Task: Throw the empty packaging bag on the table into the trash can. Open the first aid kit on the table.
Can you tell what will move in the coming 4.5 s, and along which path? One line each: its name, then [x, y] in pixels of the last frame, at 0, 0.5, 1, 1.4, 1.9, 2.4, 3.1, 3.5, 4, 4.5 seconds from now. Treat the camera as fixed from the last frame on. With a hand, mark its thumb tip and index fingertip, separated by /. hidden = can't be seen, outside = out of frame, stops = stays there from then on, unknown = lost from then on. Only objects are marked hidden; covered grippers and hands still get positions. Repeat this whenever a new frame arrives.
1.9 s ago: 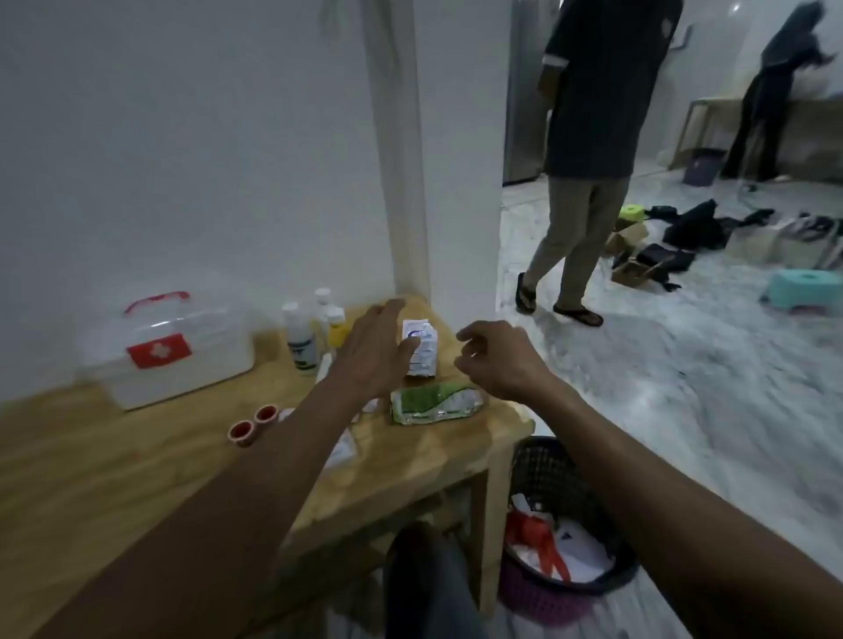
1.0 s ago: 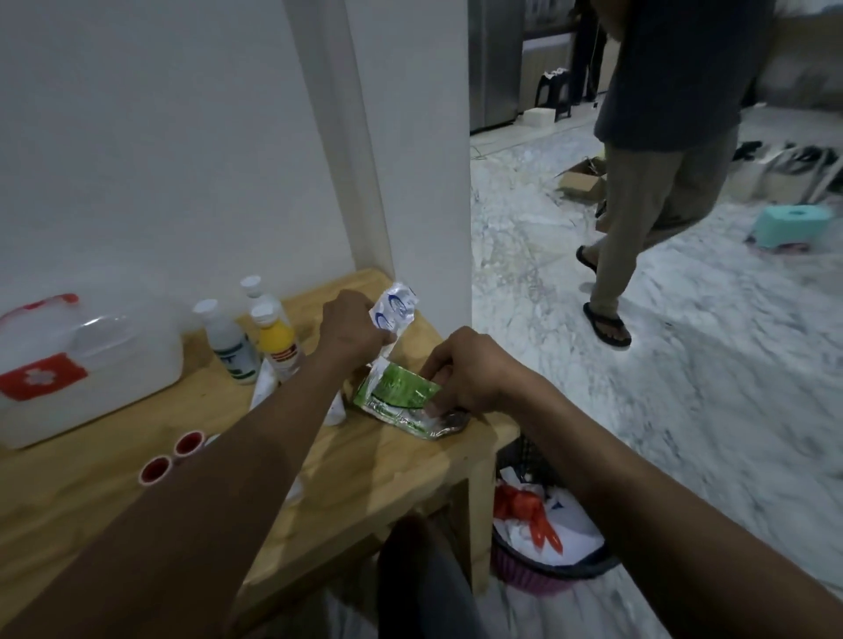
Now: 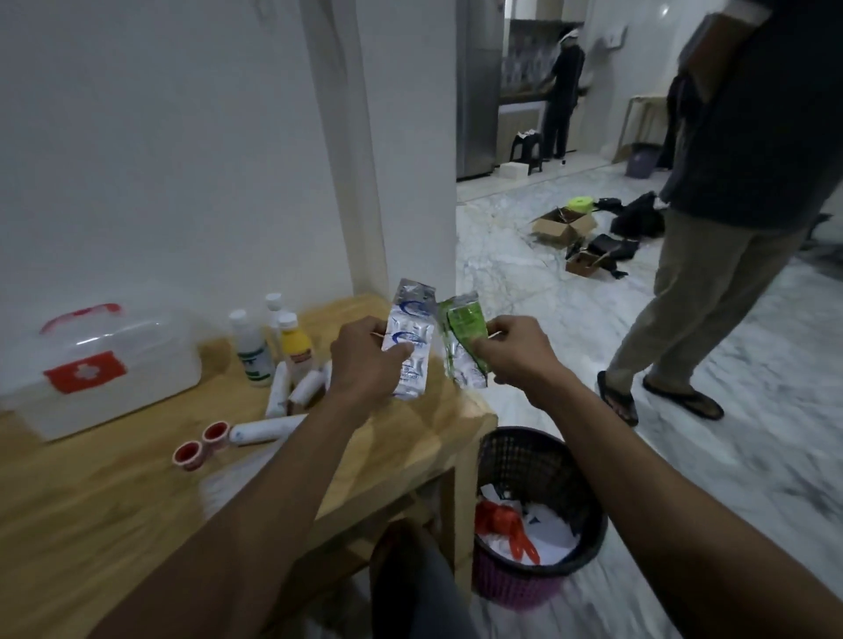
white and blue foil packet: [410, 340] [573, 427] [517, 474] [541, 543] [541, 543] [541, 543] hidden hidden hidden hidden
green foil packet: [464, 340] [595, 432] [566, 488] [559, 537] [559, 537] [559, 537] hidden hidden hidden hidden
first aid kit with red latch: [103, 369] [103, 369] [103, 369] [103, 369] [103, 369] [103, 369] [103, 369] [103, 369] [102, 373] [105, 393]
left hand: [409, 344]/[402, 339] [569, 417]/[567, 407] [536, 458]/[532, 453] [544, 453]/[523, 434] [559, 434]/[528, 411] [498, 344]/[458, 310] [41, 412]/[1, 390] outside outside outside
right hand: [466, 335]/[473, 341] [603, 424]/[609, 425] [592, 473]/[593, 468] [576, 462]/[598, 461] [587, 432]/[606, 430] [519, 318]/[533, 301] [142, 364]/[164, 341] [111, 313]/[152, 294] [125, 315]/[154, 292] [128, 333]/[162, 307]

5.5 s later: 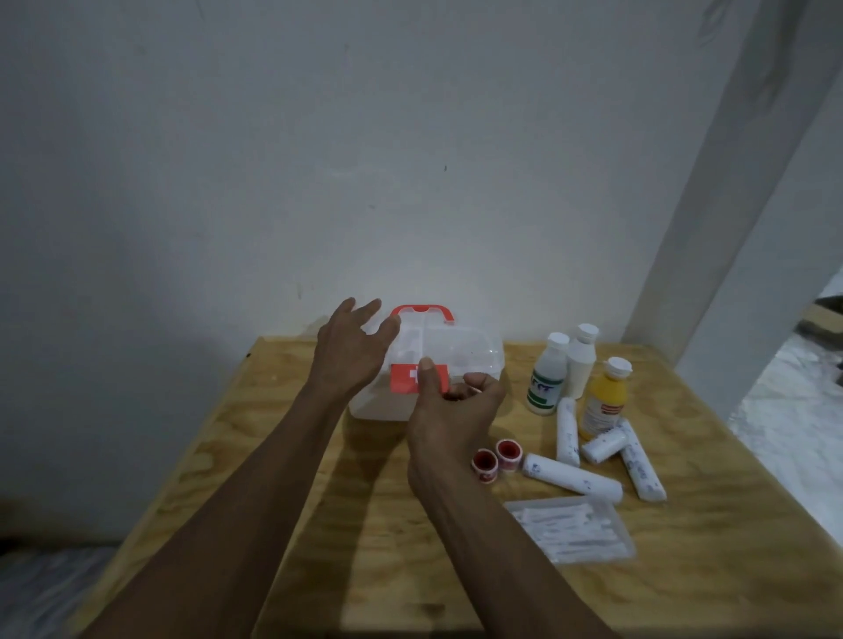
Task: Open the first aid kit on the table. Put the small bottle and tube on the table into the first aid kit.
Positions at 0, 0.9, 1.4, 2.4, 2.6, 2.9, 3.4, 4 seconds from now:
clear box of cotton swabs: [569, 530] [569, 530] [569, 530] [569, 530] [569, 530] [569, 530] [569, 530] [512, 443]
left hand: [392, 312]/[374, 297] [377, 302]/[354, 295] [385, 302]/[353, 291] [415, 337]/[386, 310] stops
right hand: [429, 358]/[465, 372] [423, 357]/[426, 339] [431, 223]/[435, 217] [451, 190]/[457, 174] [463, 197]/[470, 174] [481, 276]/[482, 263] [540, 551]/[507, 476] [480, 430]/[475, 369]

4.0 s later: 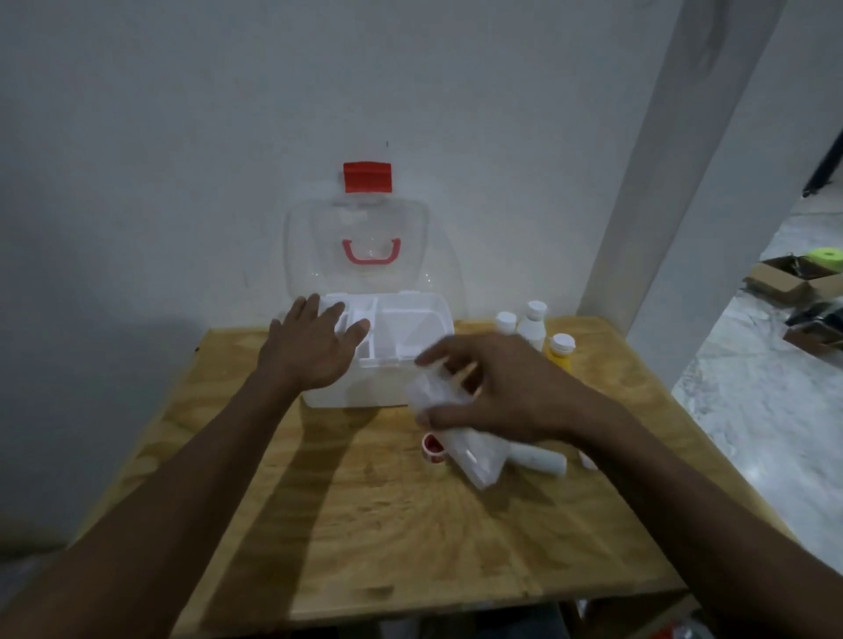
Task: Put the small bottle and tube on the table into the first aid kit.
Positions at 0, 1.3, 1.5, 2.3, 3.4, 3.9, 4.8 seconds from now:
clear box of cotton swabs: [457, 426] [409, 365] [407, 362] [403, 363] [416, 352] stops
red and white tape roll: [433, 448] [433, 448] [433, 448] [433, 448] [433, 448] [436, 446] [322, 366]
red and white tape roll: [460, 435] [460, 435] [460, 435] [460, 435] [460, 435] [460, 433] [379, 340]
left hand: [362, 322]/[339, 300] [357, 313]/[347, 291] [357, 313]/[345, 291] [356, 318]/[346, 294] [362, 309]/[348, 287] [447, 452]/[448, 437] [323, 380]/[324, 366]
right hand: [417, 418]/[414, 356] [389, 340]/[402, 326] [393, 317]/[396, 326] [373, 294]/[378, 305] [440, 300]/[435, 327] [457, 435]/[452, 428] [370, 344]/[371, 343]

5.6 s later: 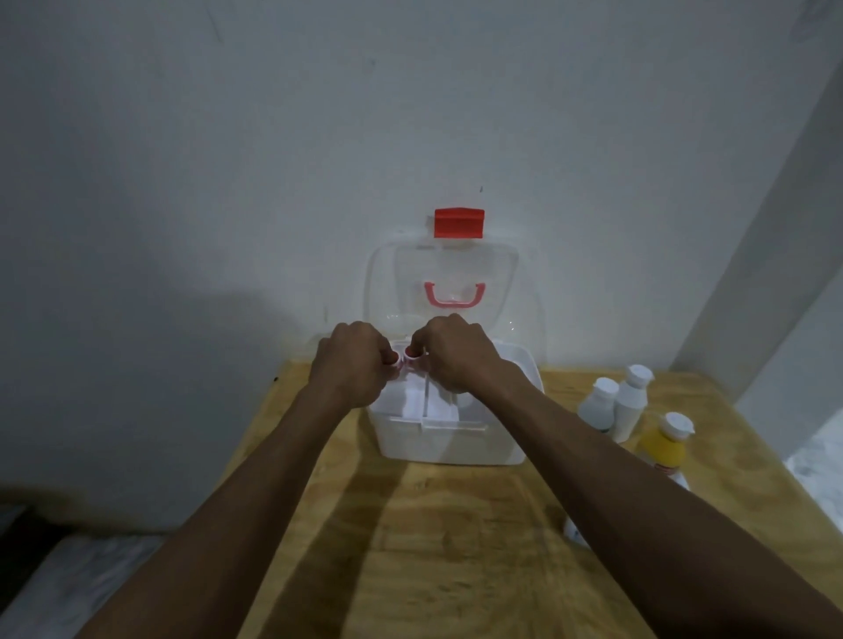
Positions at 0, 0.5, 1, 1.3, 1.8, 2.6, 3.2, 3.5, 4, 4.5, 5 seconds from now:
short white gauze roll: [663, 506] [663, 506] [663, 506] [663, 506] [663, 506] [673, 512] [435, 417] [395, 384] [398, 394] stops
long white gauze roll: [697, 530] [697, 530] [697, 530] [697, 530] [697, 530] [706, 534] [513, 421] [446, 371] [436, 386] [444, 383] [444, 383]
left hand: [397, 361]/[393, 352] [396, 362]/[393, 356] [401, 364]/[395, 358] [440, 386]/[432, 366] [620, 515]/[608, 485] [687, 514]/[671, 495] [441, 428]/[431, 403] [398, 395]/[387, 371] [405, 390]/[398, 377] [438, 404]/[430, 382] [621, 494]/[600, 465]
right hand: [409, 355]/[408, 348] [426, 363]/[410, 346] [438, 361]/[422, 342] [508, 366]/[493, 353] [711, 522]/[697, 499] [717, 546]/[732, 516] [515, 436]/[524, 400] [439, 376]/[457, 349] [436, 385]/[444, 367] [519, 418]/[512, 402] [652, 571]/[655, 538]

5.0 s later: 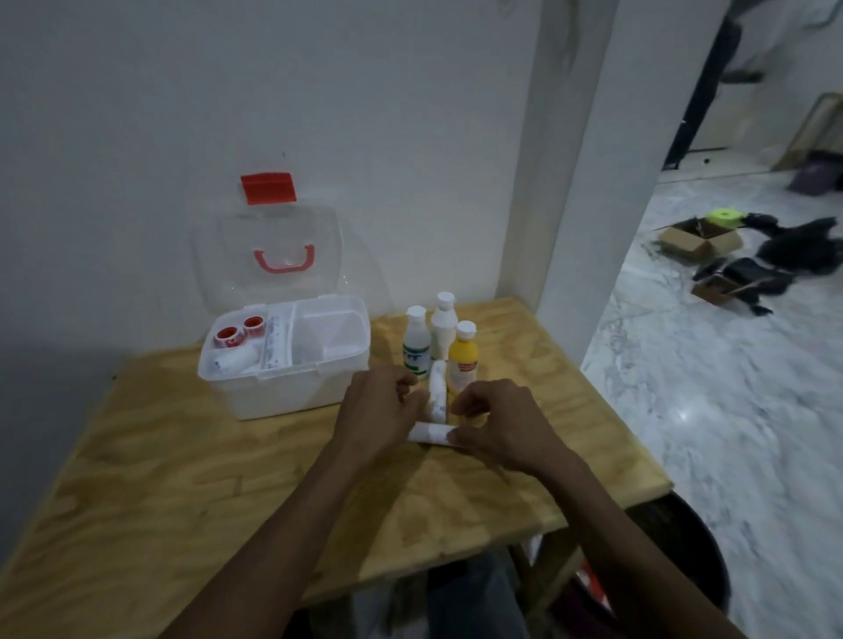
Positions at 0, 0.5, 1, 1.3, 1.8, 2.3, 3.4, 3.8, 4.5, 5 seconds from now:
long white gauze roll: [437, 391] [436, 390] [389, 402] [302, 394] [273, 313] [300, 335] [291, 355] [293, 356] stops
long white gauze roll: [437, 433] [434, 438] [455, 444] [398, 413] [349, 294] [339, 323] [324, 353] stops
left hand: [428, 390]/[417, 375] [444, 401]/[426, 399] [391, 417]/[390, 398] [312, 408]/[292, 355] [279, 302]/[262, 274] [311, 336]/[304, 324] [292, 346]/[306, 334] [309, 331]/[313, 307] [429, 330]/[422, 297] [416, 333]/[422, 312]
right hand: [449, 438]/[453, 415] [454, 451]/[458, 430] [460, 451]/[449, 438] [398, 427]/[377, 378] [315, 306]/[323, 287] [327, 330]/[326, 306] [333, 341]/[319, 337] [359, 318]/[339, 299] [456, 347]/[460, 315] [470, 336]/[473, 326]

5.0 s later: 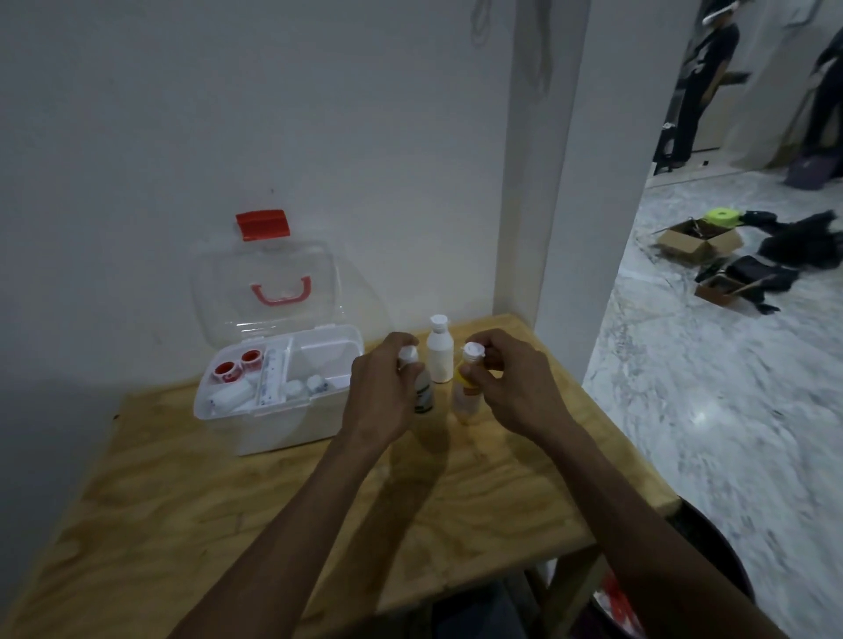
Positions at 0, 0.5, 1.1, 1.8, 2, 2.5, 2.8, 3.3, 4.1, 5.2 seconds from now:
white bottle with green label: [416, 379] [284, 320] [298, 355] [309, 355] stops
yellow bottle with white cap: [469, 381] [355, 317] [338, 356] stops
plain white bottle: [439, 349] [439, 349] [439, 349] [439, 349] [439, 349] [439, 349] [439, 349] [430, 351] [308, 300] [319, 344]
left hand: [410, 360]/[415, 338] [283, 293]/[278, 264] [300, 341]/[300, 324] [311, 344]/[309, 322] [312, 353]/[312, 338] [309, 353]/[308, 326] [304, 349]/[300, 325] [260, 357]/[255, 344] [268, 364]/[264, 351] [268, 366]/[263, 352]
right hand: [464, 360]/[466, 349] [356, 297]/[360, 277] [332, 346]/[333, 332] [336, 350]/[332, 339] [336, 351]/[332, 340] [340, 351]/[332, 328] [357, 340]/[341, 309] [433, 335]/[427, 324] [306, 265]/[305, 246] [309, 328]/[307, 320]

